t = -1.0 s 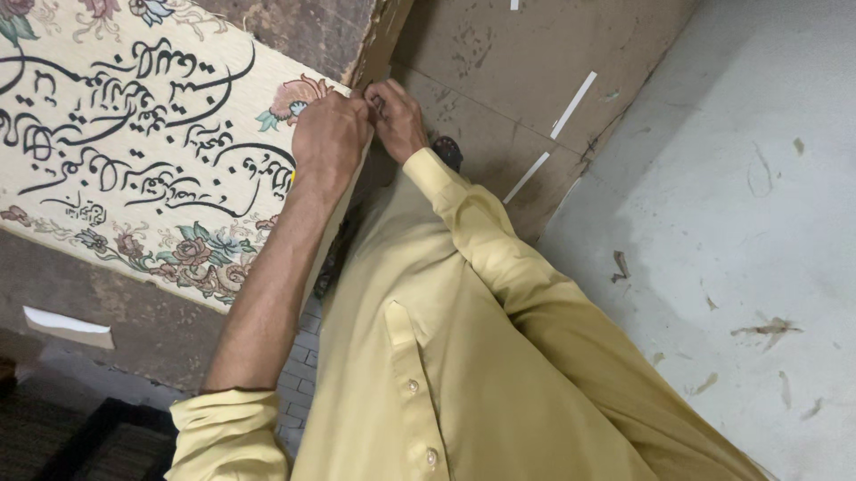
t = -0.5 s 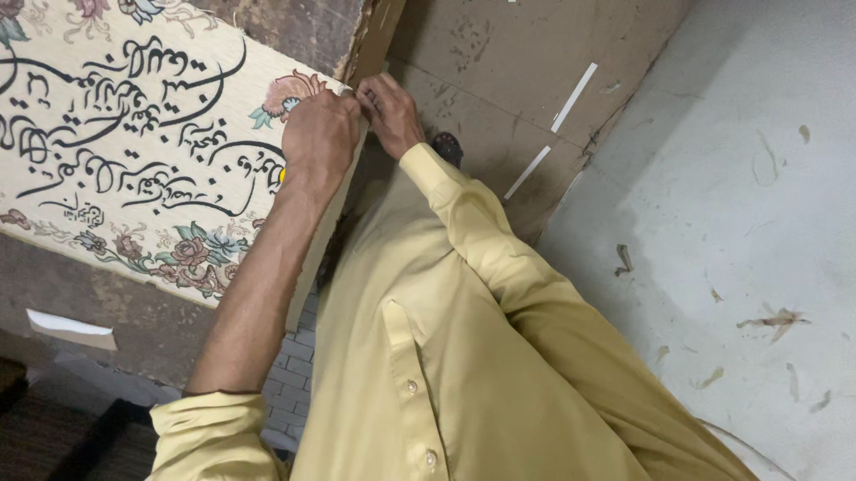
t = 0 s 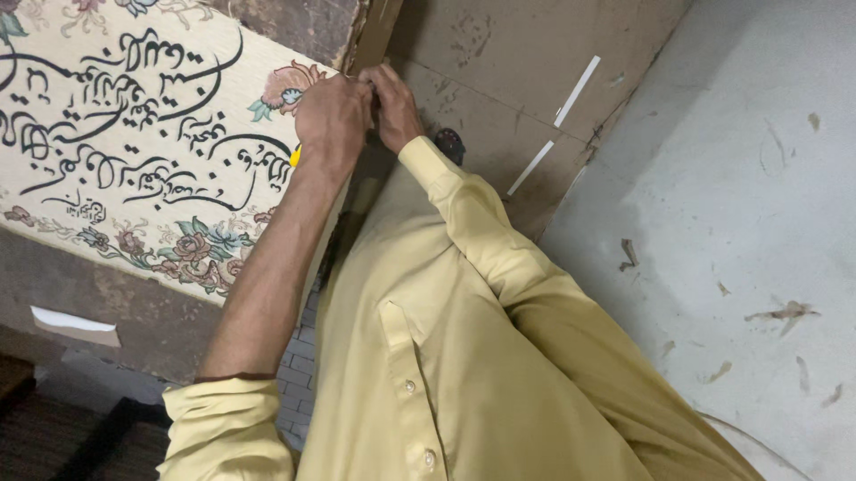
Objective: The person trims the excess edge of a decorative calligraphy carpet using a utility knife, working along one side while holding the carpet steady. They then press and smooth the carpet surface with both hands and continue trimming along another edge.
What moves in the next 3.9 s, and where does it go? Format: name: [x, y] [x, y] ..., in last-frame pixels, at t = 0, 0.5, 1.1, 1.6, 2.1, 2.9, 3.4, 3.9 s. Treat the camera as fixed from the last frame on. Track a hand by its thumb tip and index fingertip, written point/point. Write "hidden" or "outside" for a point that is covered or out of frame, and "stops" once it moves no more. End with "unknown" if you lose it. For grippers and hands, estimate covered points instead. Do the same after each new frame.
cream floral calligraphy carpet: [140, 134] [139, 137] [130, 139] [142, 138] [135, 145] [130, 147] [126, 164] [134, 158]
yellow utility knife: [305, 138] [323, 74] hidden hidden hidden [309, 146] [316, 170] [300, 200]
left hand: [348, 106]/[347, 111] [313, 103]/[326, 51] [338, 114]/[338, 101] [349, 106]/[343, 110] [350, 107]/[342, 114] [301, 176]/[308, 140] [305, 183]/[314, 148] [341, 156]/[334, 151]
right hand: [373, 94]/[362, 79] [350, 97]/[358, 79] [359, 93]/[362, 84] [366, 95]/[363, 81] [359, 88]/[360, 79] [358, 107]/[367, 77] [341, 147]/[343, 139] [354, 144]/[352, 137]

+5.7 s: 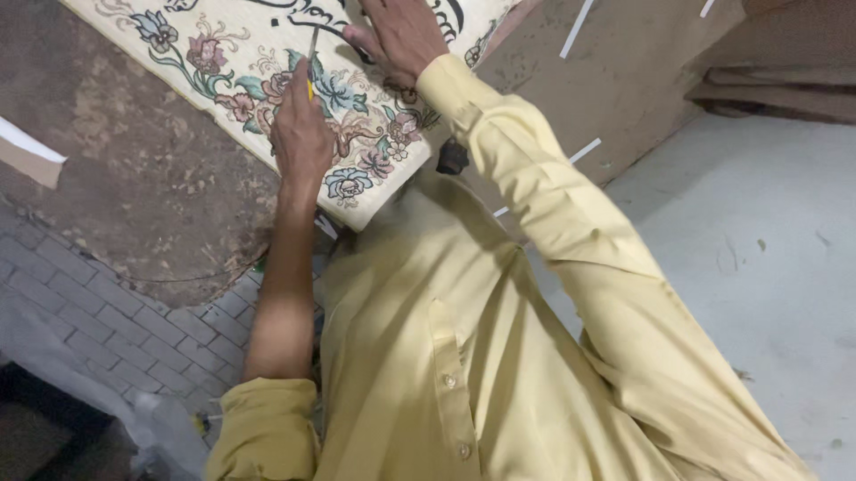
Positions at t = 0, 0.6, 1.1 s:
right hand: [342, 36]/outside [413, 33]/outside outside

